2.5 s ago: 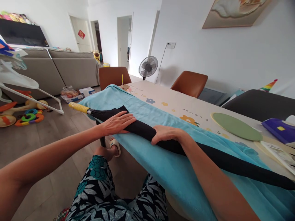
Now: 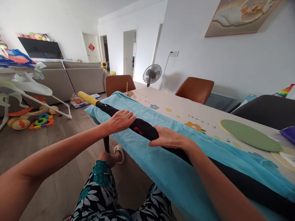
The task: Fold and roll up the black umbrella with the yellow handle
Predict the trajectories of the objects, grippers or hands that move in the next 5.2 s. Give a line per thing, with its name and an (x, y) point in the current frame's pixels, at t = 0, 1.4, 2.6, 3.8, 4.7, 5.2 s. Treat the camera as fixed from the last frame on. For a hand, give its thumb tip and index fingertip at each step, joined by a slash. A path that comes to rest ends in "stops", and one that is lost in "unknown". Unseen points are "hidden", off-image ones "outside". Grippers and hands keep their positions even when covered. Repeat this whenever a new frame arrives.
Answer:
black umbrella with yellow handle: (148, 131) (144, 133) (139, 138) (143, 142) (150, 128) (151, 129)
left hand: (133, 119)/(133, 118) (128, 120)/(131, 120) (125, 126)/(126, 125) (122, 128)/(130, 125) (130, 126)/(135, 125) (132, 126)/(137, 125)
right hand: (152, 144)/(152, 137) (147, 146)/(149, 137) (141, 146)/(141, 125) (135, 130)/(133, 132) (138, 144)/(138, 133) (130, 138)/(133, 141)

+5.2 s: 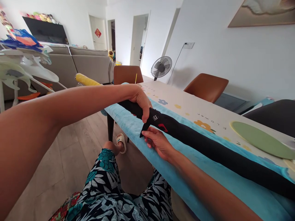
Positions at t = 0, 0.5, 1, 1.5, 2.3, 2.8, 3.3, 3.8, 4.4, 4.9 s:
black umbrella with yellow handle: (165, 124) (162, 128) (160, 134) (160, 132) (154, 135) (155, 138) (153, 141) (156, 140) (146, 125) (149, 122)
left hand: (145, 120)/(149, 119) (141, 128)/(146, 124) (139, 133)/(144, 131) (138, 133)/(144, 132) (142, 136)/(140, 126) (145, 140)/(139, 128) (143, 141)/(140, 129) (144, 142)/(142, 127) (132, 112)/(130, 104) (132, 106)/(131, 102)
right hand: (142, 131)/(145, 134) (137, 140)/(135, 145) (146, 144)/(141, 141) (146, 137)/(142, 136) (153, 130)/(150, 134) (147, 127)/(147, 130) (144, 131)/(146, 131) (151, 120)/(153, 123) (141, 133)/(143, 119) (145, 119)/(148, 113)

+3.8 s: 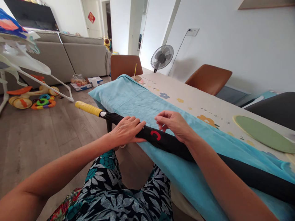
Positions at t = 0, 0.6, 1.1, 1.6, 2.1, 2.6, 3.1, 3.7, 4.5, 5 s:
black umbrella with yellow handle: (159, 138) (148, 122) (151, 118) (160, 114) (164, 108) (160, 106) (172, 109) (175, 108) (175, 107) (173, 107)
left hand: (146, 141)/(144, 124) (132, 107)/(130, 98) (132, 101)/(131, 97) (137, 93)/(134, 94) (136, 90)/(134, 93) (137, 89)/(134, 90) (138, 86)/(136, 89) (151, 102)/(154, 97) (153, 95)/(149, 100) (154, 94)/(149, 99)
right hand: (155, 117)/(157, 120) (142, 131)/(145, 115) (147, 115)/(149, 108) (153, 102)/(157, 103) (156, 94)/(159, 101) (156, 100)/(154, 99) (157, 99)/(155, 100) (156, 97)/(156, 99) (158, 96)/(157, 97) (154, 114)/(154, 117)

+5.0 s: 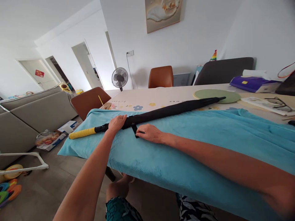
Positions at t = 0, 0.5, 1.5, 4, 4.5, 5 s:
black umbrella with yellow handle: (147, 117) (152, 116) (151, 130) (161, 106) (181, 96) (189, 65)
left hand: (126, 115)/(125, 121) (127, 116)/(126, 121) (136, 123)/(134, 131) (98, 122)/(101, 122) (101, 129)/(100, 133) (80, 146)/(85, 143)
right hand: (137, 134)/(138, 137) (130, 127)/(132, 118) (145, 139)/(145, 129) unknown

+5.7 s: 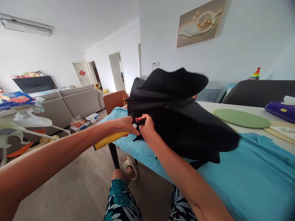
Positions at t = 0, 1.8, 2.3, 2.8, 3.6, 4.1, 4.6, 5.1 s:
black umbrella with yellow handle: (168, 117) (161, 129) (155, 126) (158, 126) (159, 124) (162, 119) (162, 119) (164, 117)
left hand: (140, 135)/(136, 126) (153, 134)/(150, 133) (155, 132)/(152, 132) (160, 133)/(158, 136) unknown
right hand: (143, 115)/(146, 117) (154, 160)/(151, 164) (198, 152)/(192, 157) (209, 140)/(203, 142) (166, 123)/(161, 112) (166, 122)/(163, 116) (165, 123)/(163, 113) (166, 124)/(161, 120)

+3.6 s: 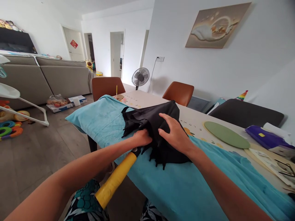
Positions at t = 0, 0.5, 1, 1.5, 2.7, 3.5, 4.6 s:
black umbrella with yellow handle: (152, 128) (156, 121) (156, 121) (159, 120) (159, 120) (160, 119) (156, 118)
right hand: (161, 129)/(158, 115) (161, 126)/(158, 118) (159, 128)/(159, 115) (160, 128)/(155, 122) (180, 119)/(178, 110) (158, 131)/(157, 120) (184, 119)/(186, 107)

